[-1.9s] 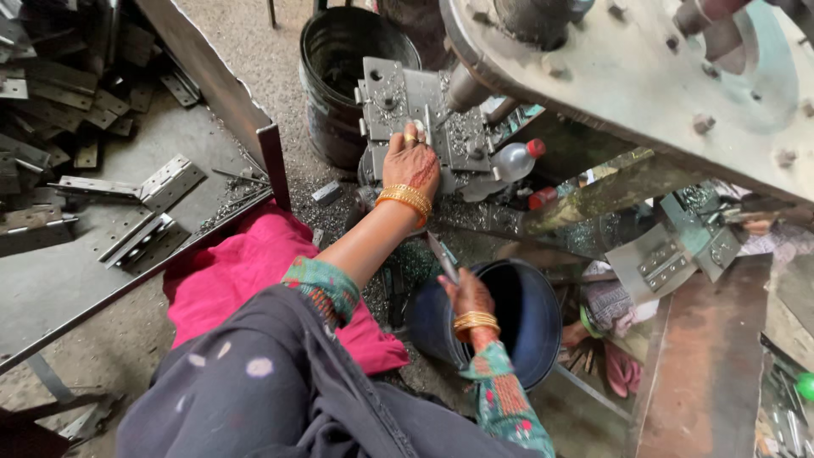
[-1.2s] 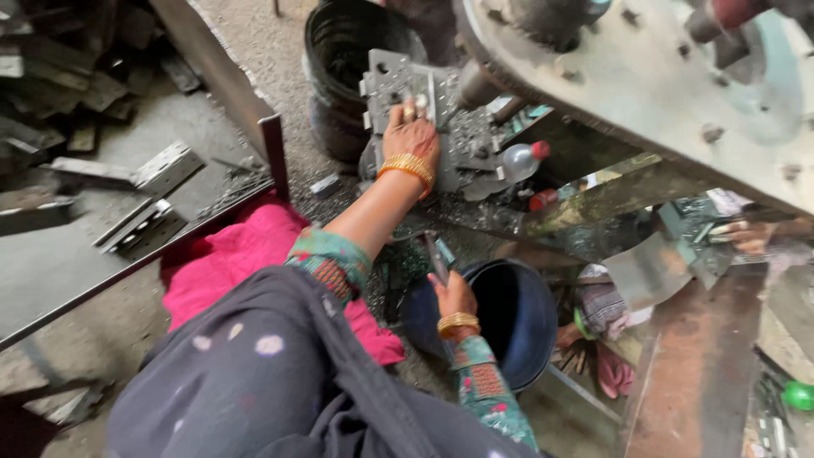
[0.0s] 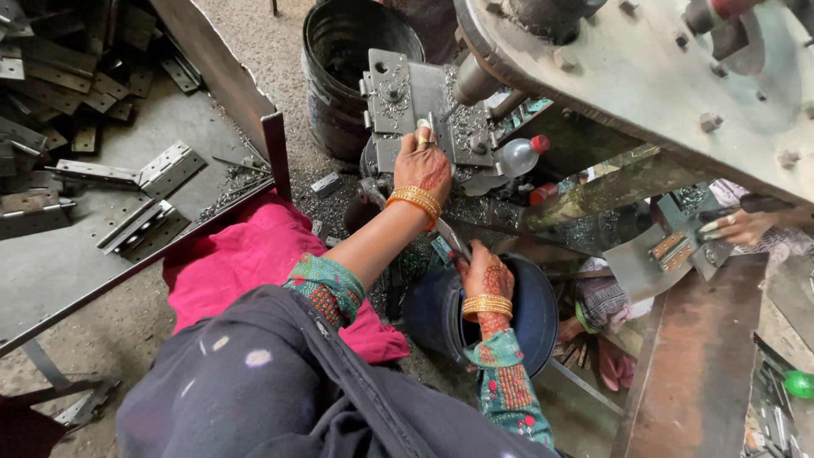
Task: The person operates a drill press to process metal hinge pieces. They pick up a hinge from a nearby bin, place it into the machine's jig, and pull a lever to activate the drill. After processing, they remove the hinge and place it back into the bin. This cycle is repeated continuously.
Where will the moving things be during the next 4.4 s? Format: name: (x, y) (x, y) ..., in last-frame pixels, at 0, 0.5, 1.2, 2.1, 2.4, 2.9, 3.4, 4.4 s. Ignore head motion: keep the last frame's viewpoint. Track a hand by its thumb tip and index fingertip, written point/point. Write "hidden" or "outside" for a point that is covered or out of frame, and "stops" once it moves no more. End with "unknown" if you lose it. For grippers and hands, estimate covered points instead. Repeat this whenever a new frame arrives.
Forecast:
metal drill press lever: (450, 237) (443, 240) (452, 235) (451, 249) (463, 248) (450, 244) (467, 237) (462, 238)
steel hinge: (431, 132) (437, 117) (437, 97) stops
steel hinge: (95, 173) (95, 173) (95, 173) (97, 193) (196, 155) (442, 160) (456, 173) (448, 152)
left hand: (433, 163)/(425, 166) (435, 154)/(426, 161) (434, 142)/(427, 133) (131, 182)/(125, 177) (208, 181)/(202, 166) (437, 187)/(427, 180) (451, 197)/(442, 172) (448, 184)/(441, 148)
right hand: (453, 258)/(468, 249) (446, 263)/(457, 270) (453, 263)/(465, 267) (457, 278)/(472, 285) (460, 267)/(476, 276) (453, 266)/(471, 265) (465, 249)/(483, 249) (463, 252)/(481, 252)

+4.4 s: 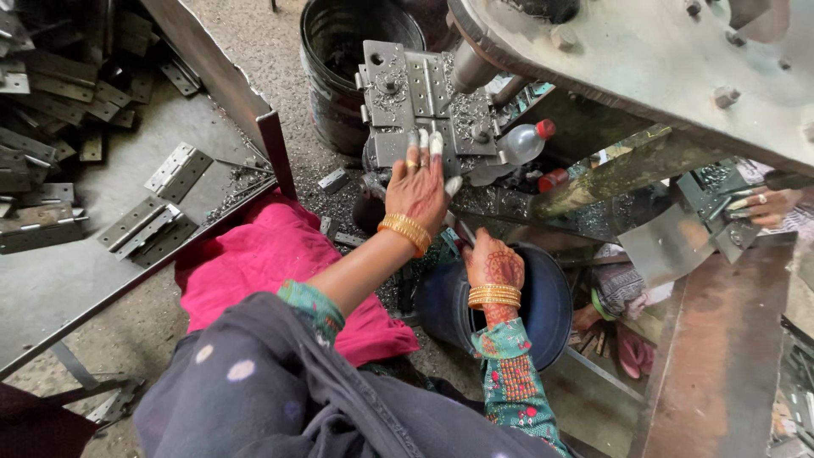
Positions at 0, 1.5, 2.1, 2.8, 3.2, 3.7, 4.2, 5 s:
metal drill press lever: (459, 228) (453, 228) (441, 240) (449, 223) (452, 228) (459, 227) (447, 238) (448, 239)
steel hinge: (429, 87) (429, 56) hidden hidden hidden hidden hidden hidden
steel hinge: (432, 142) (434, 110) (425, 96) (423, 121) (425, 125) (436, 130) (433, 117) (429, 101)
left hand: (440, 174)/(431, 137) (428, 138)/(424, 129) (427, 121)/(424, 112) (419, 156)/(415, 139) (449, 147)/(437, 146) (449, 169)/(434, 153) (446, 155)/(430, 142) (434, 127)/(423, 104)
right hand: (461, 242)/(479, 242) (451, 250)/(465, 256) (444, 250)/(459, 256) (462, 245)/(476, 234) (452, 246)/(467, 239) (460, 241)/(475, 234) (463, 239)/(464, 265) (470, 247)/(473, 263)

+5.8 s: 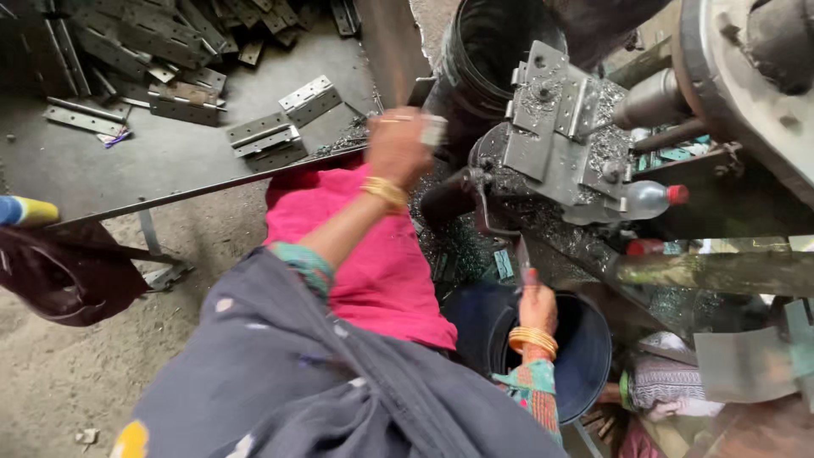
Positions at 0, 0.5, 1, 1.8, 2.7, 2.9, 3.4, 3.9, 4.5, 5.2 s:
metal drill press lever: (523, 256) (529, 264) (531, 253) (544, 260) (529, 260) (530, 257) (508, 264) (512, 262) (533, 266) (534, 253)
steel hinge: (579, 107) (579, 107) (579, 107) (579, 107) (603, 89) (602, 96) hidden hidden hidden hidden
steel hinge: (261, 134) (279, 129) (289, 131) (566, 177) (577, 139) (576, 147) (568, 126) (579, 111) (582, 171) (567, 146)
left hand: (424, 134)/(418, 130) (283, 150)/(268, 128) (285, 152)/(276, 129) (549, 218)/(556, 183) (560, 173)/(552, 163) (557, 169)/(555, 150) (554, 149)/(555, 126) (552, 147)/(545, 134) (578, 188)/(564, 188) (551, 173)/(535, 169)
right hand: (531, 279)/(524, 297) (528, 283)/(522, 300) (532, 273)/(537, 290) (542, 273)/(551, 282) (526, 270)/(527, 284) (519, 277)/(524, 295) (513, 274)/(520, 286) (501, 272)/(508, 288) (528, 272)/(535, 279) (528, 270)/(543, 277)

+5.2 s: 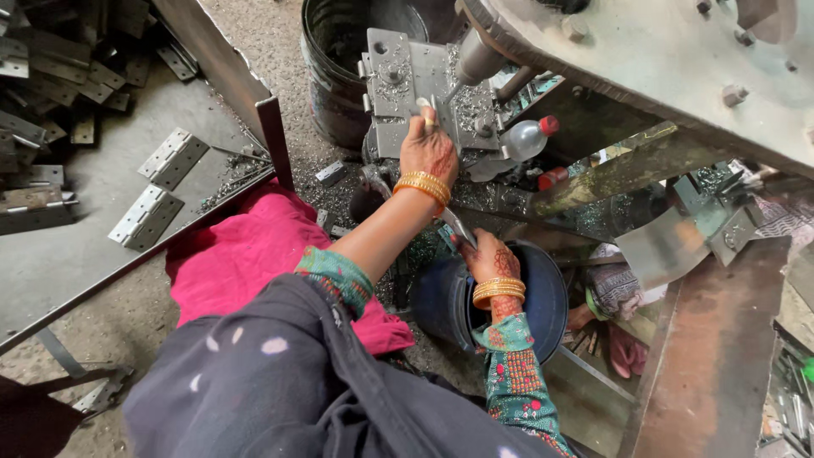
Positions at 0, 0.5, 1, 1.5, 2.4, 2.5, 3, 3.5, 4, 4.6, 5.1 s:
metal drill press lever: (455, 225) (442, 231) (435, 244) (439, 245) (455, 245) (452, 243) (443, 245) (455, 237) (445, 248) (452, 237) (453, 233)
steel hinge: (435, 118) (431, 104) (427, 95) (434, 85) (430, 92) (430, 92) (430, 92) (435, 76) (429, 59) hidden hidden
steel hinge: (146, 218) (146, 218) (146, 218) (146, 218) (167, 225) (162, 221) (405, 150) (439, 133) (436, 117) (436, 102) (435, 118)
left hand: (435, 148)/(420, 149) (430, 140)/(420, 142) (427, 126)/(422, 112) (417, 123)/(416, 114) (178, 235)/(155, 210) (171, 235)/(143, 223) (413, 167)/(424, 151) (440, 164)/(430, 176) (440, 143)/(428, 143) (433, 135)/(425, 124) (427, 152)/(425, 131)
right hand: (454, 243)/(472, 243) (441, 250)/(453, 268) (440, 248)/(451, 256) (444, 262)/(455, 265) (451, 265)/(461, 274) (450, 265)/(462, 276) (439, 261)/(452, 266) (450, 250)/(469, 249) (447, 257)/(460, 257) (449, 258)/(466, 265) (469, 254)/(480, 241)

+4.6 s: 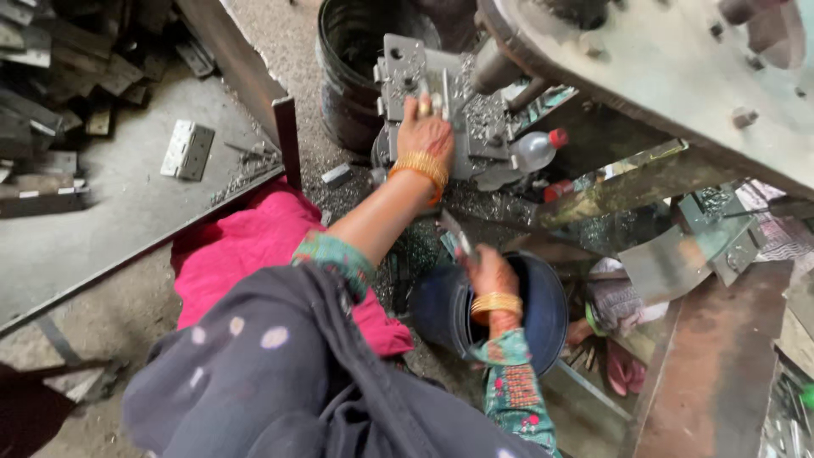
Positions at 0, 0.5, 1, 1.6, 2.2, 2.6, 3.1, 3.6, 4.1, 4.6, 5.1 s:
metal drill press lever: (454, 232) (455, 227) (456, 233) (449, 233) (445, 234) (446, 231) (457, 229) (457, 236) (451, 241) (448, 235) (448, 249)
steel hinge: (443, 95) (441, 111) (445, 129) (443, 115) (445, 118) (447, 102) (449, 87) stops
shiny steel hinge: (187, 150) (187, 150) (187, 150) (187, 150) (187, 150) (187, 150) (187, 150) (187, 150) (170, 146) (195, 188) (444, 146)
left hand: (438, 129)/(431, 118) (433, 145)/(431, 125) (465, 154)/(453, 159) (442, 147)/(433, 155) (439, 157)/(429, 166) (440, 140)/(430, 143) (434, 124)/(425, 127) (327, 164)/(322, 158) (199, 159)/(193, 145) (195, 190)/(183, 178) (464, 187)/(457, 164)
right hand: (451, 252)/(467, 260) (471, 248)/(482, 235) (464, 233)/(476, 238) (450, 240)/(463, 263) (459, 241)/(460, 271) (457, 242)/(457, 268) (472, 236)/(473, 263) (462, 252)/(466, 273) (455, 257)/(463, 276) (454, 251)/(461, 268) (458, 251)/(464, 264)

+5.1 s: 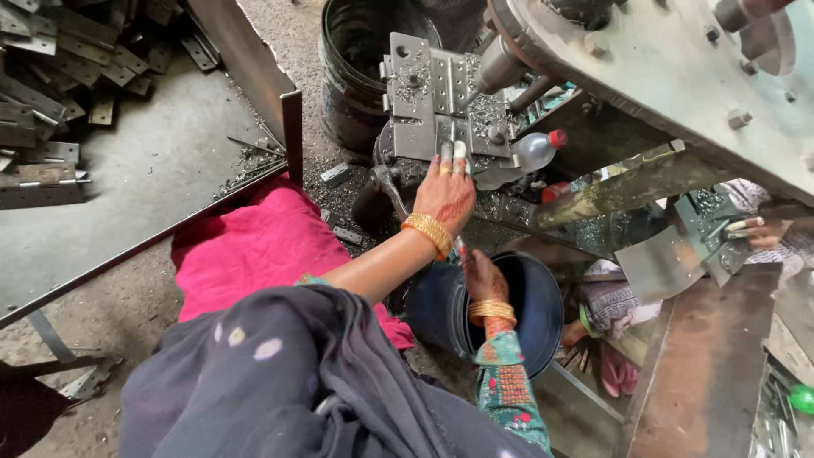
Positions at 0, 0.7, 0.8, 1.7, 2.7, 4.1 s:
metal drill press lever: (452, 246) (454, 237) (464, 226) (449, 231) (477, 228) (449, 246)
steel hinge: (450, 85) (447, 75) (449, 55) hidden hidden hidden
shiny steel hinge: (452, 141) (449, 127) (451, 108) (444, 74) (456, 132) (451, 117)
left hand: (469, 183)/(463, 161) (458, 151)/(447, 142) (457, 139)/(447, 138) (449, 101)/(441, 81) (454, 169)/(446, 166) (452, 138)/(442, 134)
right hand: (462, 247)/(467, 262) (476, 239)/(476, 259) (477, 241)/(477, 258) (467, 241)/(467, 263) (528, 214)/(522, 218) (461, 251)/(466, 263)

